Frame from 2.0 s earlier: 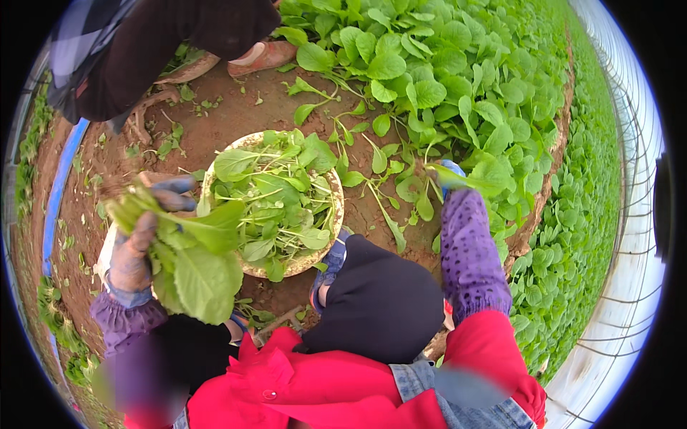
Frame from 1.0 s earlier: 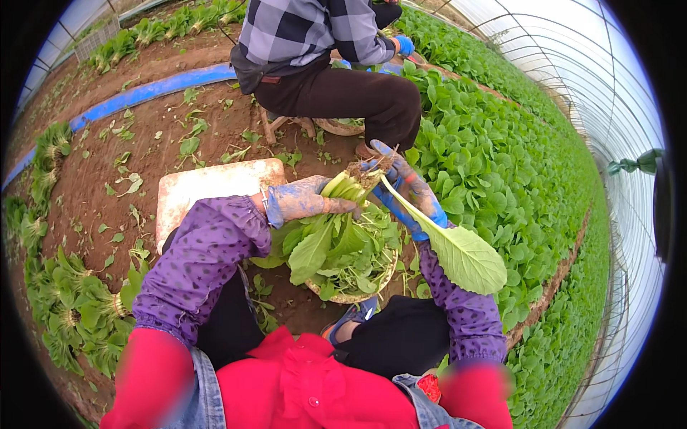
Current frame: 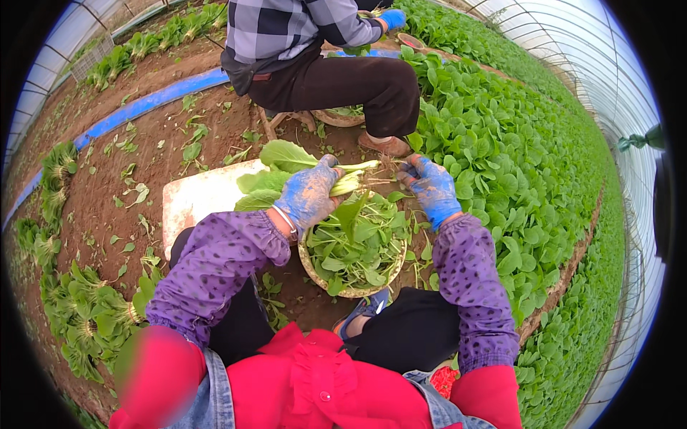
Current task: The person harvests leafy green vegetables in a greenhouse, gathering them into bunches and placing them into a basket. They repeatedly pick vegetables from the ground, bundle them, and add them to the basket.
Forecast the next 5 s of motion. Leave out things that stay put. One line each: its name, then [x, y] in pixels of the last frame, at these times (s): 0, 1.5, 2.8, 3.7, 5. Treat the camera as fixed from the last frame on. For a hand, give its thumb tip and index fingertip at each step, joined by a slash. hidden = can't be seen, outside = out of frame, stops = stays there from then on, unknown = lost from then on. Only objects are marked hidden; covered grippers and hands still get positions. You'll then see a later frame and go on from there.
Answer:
bunch of leafy greens: [301, 177] [329, 172] [315, 205] [311, 206] [292, 202]
handful of loose leaves: hidden hidden [409, 274] [364, 248] hidden
left hand: [343, 196]/[341, 175] [304, 117]/[314, 114] [305, 154]/[302, 151] [305, 158]/[301, 156] [292, 157]/[292, 155]
right hand: [395, 177]/[397, 163] [429, 194]/[414, 187] [407, 279]/[419, 270] [384, 249]/[386, 246] [449, 312]/[453, 312]

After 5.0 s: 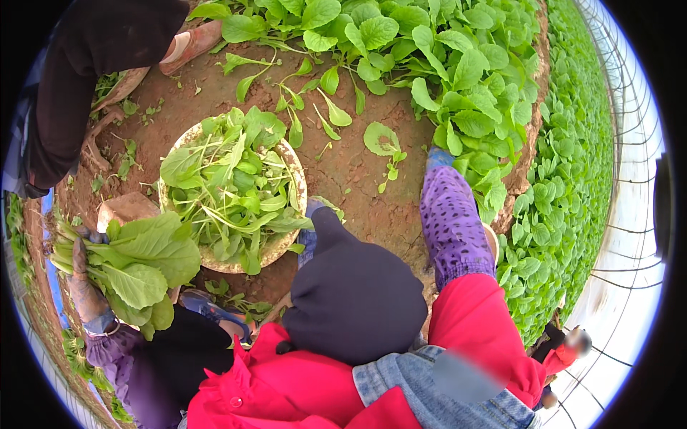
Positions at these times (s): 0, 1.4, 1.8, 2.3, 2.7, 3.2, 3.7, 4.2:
bunch of leafy greens: [123, 263] [110, 304] [116, 314] [121, 315] [116, 290] [119, 276] [124, 261] [68, 234]
leafy green plant: hidden [53, 234] [72, 236] [62, 249] [96, 228] hidden hidden hidden
left hand: [78, 246]/[82, 231] [79, 288]/[82, 245] [85, 299]/[82, 261] [75, 291]/[80, 252] [65, 256]/[64, 223] [79, 233]/[75, 211] [55, 208]/[60, 178] unknown

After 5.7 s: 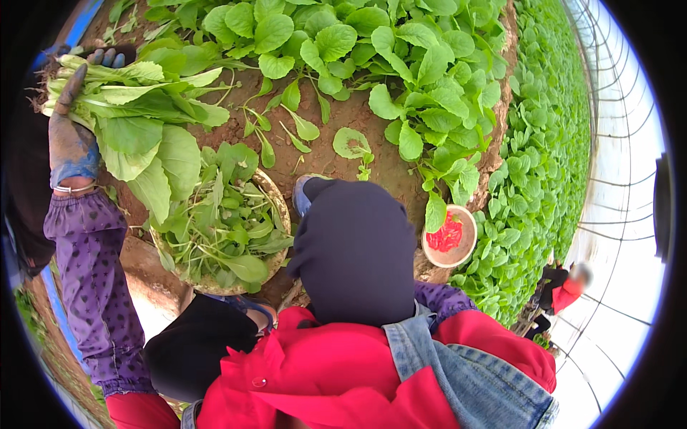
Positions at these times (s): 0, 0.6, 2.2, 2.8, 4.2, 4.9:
bunch of leafy greens: [134, 113] [130, 233] [200, 279] [195, 291] [173, 282] [126, 243]
leafy green plant: hidden hidden [153, 124] [151, 204] hidden hidden
left hand: [84, 71]/[109, 47] [68, 220]/[76, 188] [191, 246]/[183, 208] [207, 272]/[203, 239] [127, 237]/[103, 205] [62, 252]/[63, 210]
right hand: [347, 264]/[346, 266] [405, 152]/[406, 147] [125, 124]/[117, 95] [70, 97]/[66, 113] [95, 253]/[84, 222] [349, 140]/[344, 137]

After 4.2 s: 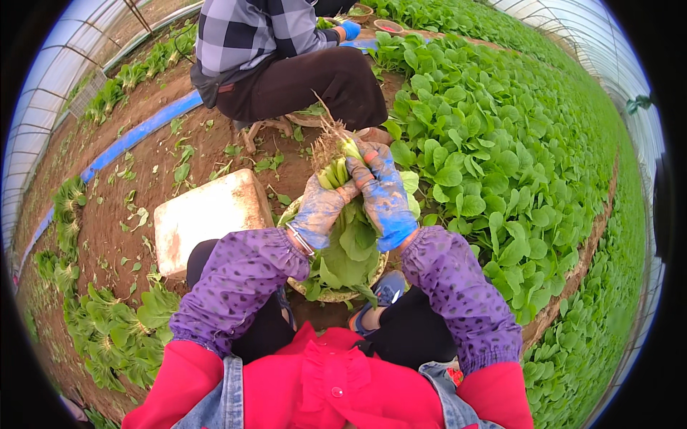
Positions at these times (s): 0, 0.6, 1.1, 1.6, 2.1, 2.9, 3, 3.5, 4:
bunch of leafy greens: [346, 220] [313, 183] [287, 211] [326, 226] [372, 218] [330, 234] [337, 237] [346, 214] [344, 216]
leafy green plant: hidden hidden [482, 354] [438, 348] [425, 138] [364, 174] [370, 172] hidden hidden
left hand: [359, 180]/[355, 158] [300, 133]/[308, 125] [285, 153]/[290, 152] [327, 178]/[332, 176] [399, 203]/[406, 186] [351, 204]/[363, 195] [355, 202]/[368, 195] [358, 181]/[358, 161] [354, 174]/[354, 155]
right hand: [350, 163]/[354, 149] [440, 268]/[437, 266] [472, 316]/[476, 318] [448, 320]/[450, 323] [421, 146]/[410, 133] [382, 178]/[371, 165] [390, 158]/[366, 147] [368, 160]/[361, 150] [366, 158]/[355, 136]

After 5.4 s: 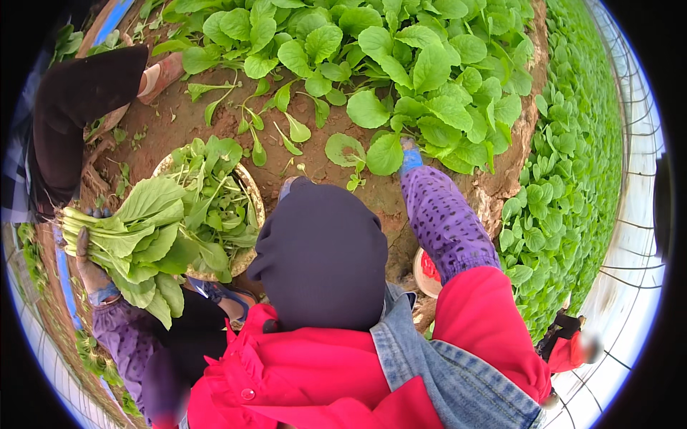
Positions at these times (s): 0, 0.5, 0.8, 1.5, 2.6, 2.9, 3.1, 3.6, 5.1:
bunch of leafy greens: [134, 241] [129, 247] [128, 249] [142, 254] [130, 251] [123, 250] [125, 246] [104, 252] [93, 258]
leafy green plant: hidden hidden hidden [350, 143] [101, 165] [96, 163] [101, 166] [78, 190] hidden
left hand: [82, 231]/[86, 210] [81, 238]/[86, 216] [79, 241]/[83, 219] [104, 240]/[111, 209] [135, 239]/[118, 195] [130, 235]/[112, 197] [133, 234]/[113, 202] [122, 222]/[93, 206] [61, 229]/[69, 196]
right hand: [396, 151]/[401, 147] [404, 146]/[410, 141] [403, 145]/[409, 139] [369, 160]/[371, 148] [60, 101]/[70, 85] [59, 75]/[73, 57] [93, 29]/[92, 38] [60, 179]/[70, 178] [70, 249]/[45, 238]

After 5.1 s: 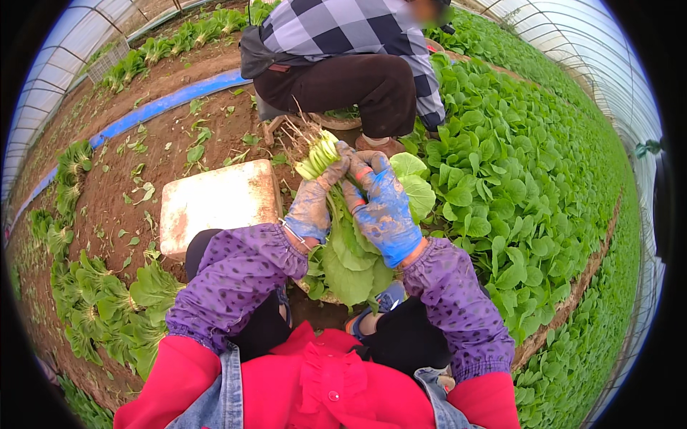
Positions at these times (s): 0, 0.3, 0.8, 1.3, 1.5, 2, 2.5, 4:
bunch of leafy greens: [346, 209] [327, 186] [279, 191] [291, 200] [297, 197] [323, 197] [364, 236] [322, 211]
leafy green plant: hidden hidden hidden hidden hidden [487, 250] [426, 186] [383, 165]
left hand: [337, 160]/[352, 154] [289, 127]/[297, 123] [236, 141]/[240, 134] [251, 156]/[258, 148] [260, 155]/[267, 148] [302, 163]/[299, 155] [385, 220]/[386, 200] [363, 221]/[353, 184]
right hand: [352, 187]/[348, 154] [431, 155]/[418, 147] [425, 232]/[429, 232] [445, 230]/[448, 228] [446, 230]/[449, 227] [452, 240]/[454, 238] [426, 168]/[420, 164] [432, 157]/[428, 153]

